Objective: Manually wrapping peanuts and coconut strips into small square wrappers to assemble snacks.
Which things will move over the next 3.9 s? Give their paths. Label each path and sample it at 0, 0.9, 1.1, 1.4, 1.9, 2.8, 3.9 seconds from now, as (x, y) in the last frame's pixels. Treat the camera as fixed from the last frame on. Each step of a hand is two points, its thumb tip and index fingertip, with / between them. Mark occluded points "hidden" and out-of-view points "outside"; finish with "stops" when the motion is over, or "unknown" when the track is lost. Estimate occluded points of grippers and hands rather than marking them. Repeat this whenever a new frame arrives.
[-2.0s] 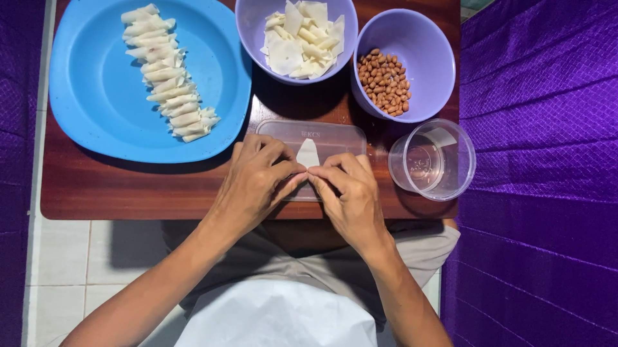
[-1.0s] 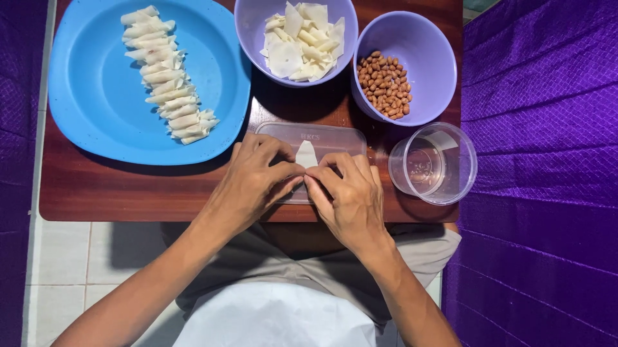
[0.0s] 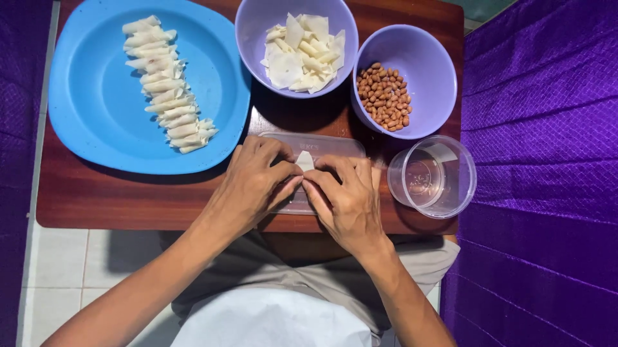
small white snack wrapper: (304, 163) (302, 161) (301, 161) (305, 167) (326, 185) (377, 191) (393, 210)
left hand: (301, 179)/(294, 178) (299, 174)/(298, 170) (298, 172)/(297, 167) (286, 171)/(294, 160) (316, 188)/(329, 168) (376, 195)/(373, 200) (389, 213)/(393, 217)
right hand: (303, 180)/(304, 176) (304, 173)/(305, 168) (300, 175)/(303, 171) (311, 167)/(309, 168) (329, 180)/(316, 194) (433, 191)/(410, 191) (391, 217)/(404, 214)

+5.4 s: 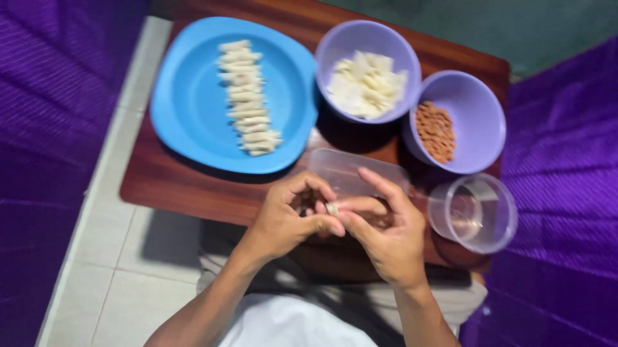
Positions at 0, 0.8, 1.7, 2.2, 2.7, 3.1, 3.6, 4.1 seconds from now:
small white snack wrapper: (332, 208) (242, 150) (246, 151) (251, 153) (255, 152) (251, 152) (250, 153) (266, 150)
left hand: (340, 231)/(329, 202) (242, 157)/(242, 154) (243, 163)/(235, 163) (247, 157)/(248, 157) (246, 155)/(248, 155) (246, 158)/(246, 152) (242, 159)/(240, 154) (254, 144)/(250, 142)
right hand: (345, 220)/(361, 173) (251, 147)/(231, 120) (250, 157)/(234, 128) (255, 155)/(250, 149) (261, 161)/(260, 155) (264, 151)/(256, 147) (265, 152)/(259, 150) (284, 141)/(283, 144)

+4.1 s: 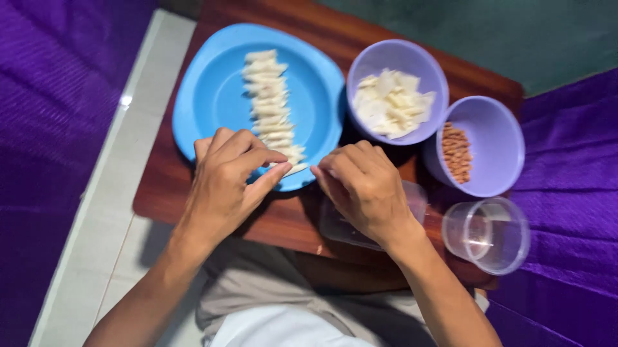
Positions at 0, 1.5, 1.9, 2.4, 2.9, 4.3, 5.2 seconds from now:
small white snack wrapper: hidden hidden hidden hidden (402, 98) (412, 183) (391, 186)
left hand: (288, 165)/(283, 163) (371, 85)/(375, 83) (374, 86)/(373, 82) (381, 87)/(383, 78) (381, 87)/(383, 83) (388, 195)/(411, 171) (373, 214)/(381, 194)
right hand: (319, 164)/(318, 167) (387, 107)/(387, 99) (401, 98)/(393, 95) (411, 91)/(403, 88) (413, 95)/(396, 79) (426, 174)/(433, 158) (394, 200)/(400, 182)

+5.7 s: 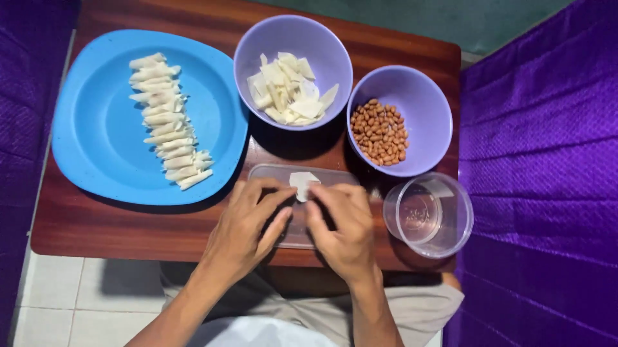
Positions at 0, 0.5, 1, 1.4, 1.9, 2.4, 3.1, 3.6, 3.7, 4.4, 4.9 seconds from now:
small white snack wrapper: (303, 185) (306, 204) (308, 207) (309, 206) (305, 207) (307, 213) stops
left hand: (288, 214)/(294, 190) (299, 218)/(294, 215) (296, 224)/(305, 201) (302, 226)/(302, 213) (298, 224)/(306, 192) (292, 219)/(299, 209) (364, 157)/(364, 158) (362, 161)/(366, 163) stops
right hand: (310, 208)/(311, 185) (307, 205)/(314, 176) (306, 227)/(320, 183) (307, 231)/(322, 188) (304, 232)/(317, 183) (321, 231)/(328, 212) (381, 133)/(379, 122) (438, 123)/(427, 118) (413, 140)/(406, 137) (400, 140)/(402, 146) (394, 136)/(394, 138)

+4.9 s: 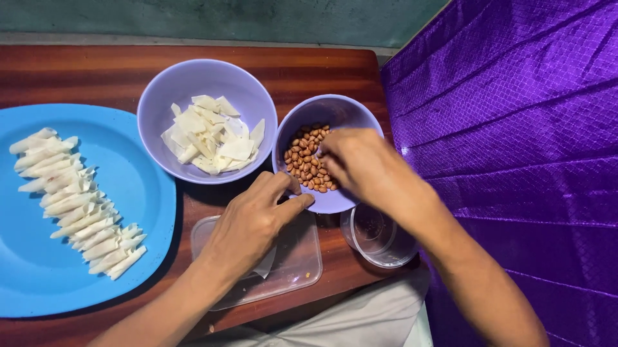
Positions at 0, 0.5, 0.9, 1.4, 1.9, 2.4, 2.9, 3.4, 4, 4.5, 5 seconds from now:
left hand: (301, 206)/(311, 202) (302, 209)/(311, 203) (281, 219)/(301, 199) (247, 307)/(246, 288) (251, 286)/(250, 285) (253, 285)/(249, 282) (251, 288)/(251, 282) (251, 285)/(252, 277) (254, 282)/(255, 275) (255, 276)/(257, 268) (252, 279)/(253, 274)
right hand: (331, 161)/(331, 162) (322, 159)/(329, 164) (311, 250)/(309, 238) (267, 296)/(257, 286) (261, 291)/(254, 282) (257, 282)/(250, 277) (257, 283)/(252, 278) (256, 282)/(253, 278) (260, 281)/(256, 275) stops

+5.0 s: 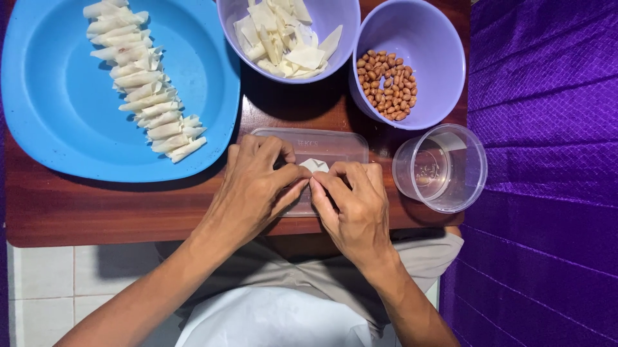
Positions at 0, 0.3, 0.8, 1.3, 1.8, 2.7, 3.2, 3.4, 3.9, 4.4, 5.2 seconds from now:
small white snack wrapper: (314, 168) (313, 166) (316, 164) (316, 163) (308, 162) (313, 167) (311, 165) (313, 164) (342, 165) (379, 169) (399, 188)
left hand: (303, 182)/(304, 179) (306, 180)/(303, 178) (307, 176)/(299, 177) (305, 172)/(306, 166) (306, 174)/(311, 150) (310, 172)/(318, 161) (312, 173)/(316, 163) (313, 170)/(321, 158) (341, 168)/(343, 166) (380, 176)/(381, 176) (401, 193)/(401, 194)
right hand: (312, 180)/(314, 179) (311, 178)/(312, 175) (311, 175)/(313, 173) (311, 171)/(312, 169) (314, 167)/(313, 164) (323, 168)/(305, 166) (311, 179)/(328, 147) (316, 175)/(333, 142) (414, 170)/(419, 152) (441, 174)/(428, 165) (427, 193)/(430, 194)

